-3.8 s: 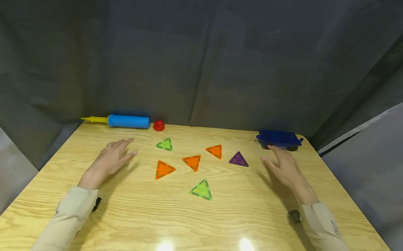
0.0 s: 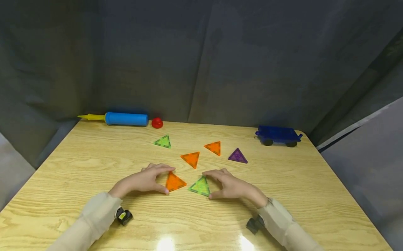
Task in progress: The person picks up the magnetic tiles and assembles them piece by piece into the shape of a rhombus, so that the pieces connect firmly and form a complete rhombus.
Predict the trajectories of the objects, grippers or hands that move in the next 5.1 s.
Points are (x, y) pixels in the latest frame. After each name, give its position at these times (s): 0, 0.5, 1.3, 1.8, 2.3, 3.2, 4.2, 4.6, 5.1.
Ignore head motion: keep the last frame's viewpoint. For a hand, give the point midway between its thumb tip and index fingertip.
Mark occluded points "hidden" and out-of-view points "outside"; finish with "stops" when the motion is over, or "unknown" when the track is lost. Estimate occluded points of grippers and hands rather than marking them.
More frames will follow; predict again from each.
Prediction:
green triangular magnetic tile: (201, 187) (200, 186) (200, 187) (198, 188) (194, 187) (191, 187) (189, 189) (188, 191) (185, 194)
left hand: (179, 179) (179, 178) (182, 177) (181, 177) (186, 176) (187, 178) (186, 178) (185, 179) (185, 182)
right hand: (211, 183) (210, 182) (210, 184) (207, 181) (203, 180) (200, 179) (199, 181) (198, 184) (196, 187)

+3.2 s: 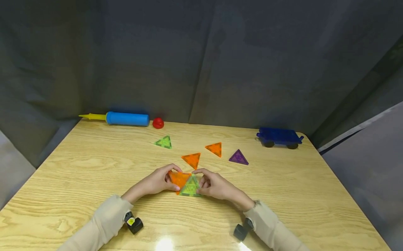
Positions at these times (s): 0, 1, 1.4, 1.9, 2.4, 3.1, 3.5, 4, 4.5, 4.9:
orange triangular magnetic tile: (179, 180) (178, 181) (177, 181) (176, 184) (173, 188) stops
green triangular magnetic tile: (191, 188) (190, 190) (188, 192) (186, 195) (182, 199) stops
left hand: (188, 179) (187, 179) (186, 180) (186, 183) (183, 189) stops
right hand: (200, 180) (199, 182) (198, 185) (196, 188) (192, 192) (191, 183) (188, 166) (182, 157) (179, 154) (176, 154)

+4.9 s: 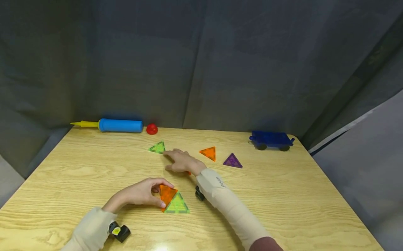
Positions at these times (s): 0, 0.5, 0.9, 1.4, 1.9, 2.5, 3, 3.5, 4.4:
green triangular magnetic tile: (159, 148) (161, 152) (162, 159) (165, 167) (172, 173) (175, 182) (176, 182) (176, 182) (180, 183)
right hand: (171, 159) (172, 163) (175, 171) (179, 179) (186, 185) (190, 191) (184, 177) (184, 178) (186, 182)

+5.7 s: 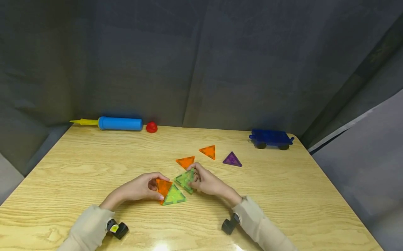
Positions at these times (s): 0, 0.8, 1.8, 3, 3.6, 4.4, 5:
orange triangular magnetic tile: (163, 188) (165, 185) (167, 186) (170, 185) (169, 184) (162, 178) (159, 174)
green triangular magnetic tile: (174, 196) (176, 192) (177, 191) (177, 190) (177, 187) (170, 180) (168, 177)
green triangular magnetic tile: (186, 181) (184, 181) (181, 182) (180, 181) (178, 178) (171, 173) (168, 169)
left hand: (174, 187) (176, 184) (182, 181) (181, 183) (183, 179) (176, 174) (173, 171)
right hand: (194, 175) (190, 178) (185, 180) (187, 181) (188, 177) (191, 171) (195, 175)

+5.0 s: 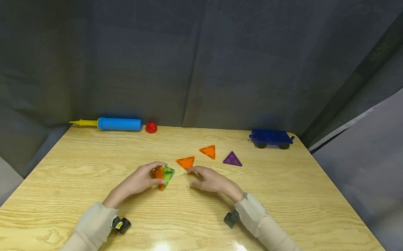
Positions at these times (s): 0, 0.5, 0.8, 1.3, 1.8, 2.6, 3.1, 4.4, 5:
orange triangular magnetic tile: (186, 163) (187, 164) (188, 167) (189, 174) (188, 185) (188, 188) stops
purple triangular magnetic tile: (232, 160) (232, 160) (232, 160) (232, 160) (232, 160) (232, 160) (232, 160) (228, 167) (221, 179)
left hand: (173, 171) (173, 171) (173, 170) (173, 171) (173, 171) (175, 166) (191, 180) (193, 195) (193, 197)
right hand: (195, 175) (196, 178) (197, 181) (199, 189) (200, 201) (208, 188) (228, 171) (238, 173) (234, 186)

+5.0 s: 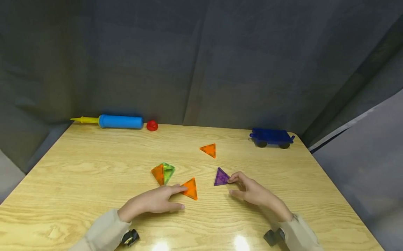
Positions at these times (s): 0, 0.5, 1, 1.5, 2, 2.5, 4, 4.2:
purple triangular magnetic tile: (221, 178) (219, 184) (218, 183) (218, 182) (215, 184) (210, 187) (207, 189) (207, 189)
left hand: (194, 195) (194, 185) (198, 181) (200, 185) (201, 189) (202, 188) (202, 185) (203, 184)
right hand: (234, 185) (230, 182) (224, 177) (221, 178) (217, 181) (213, 184) stops

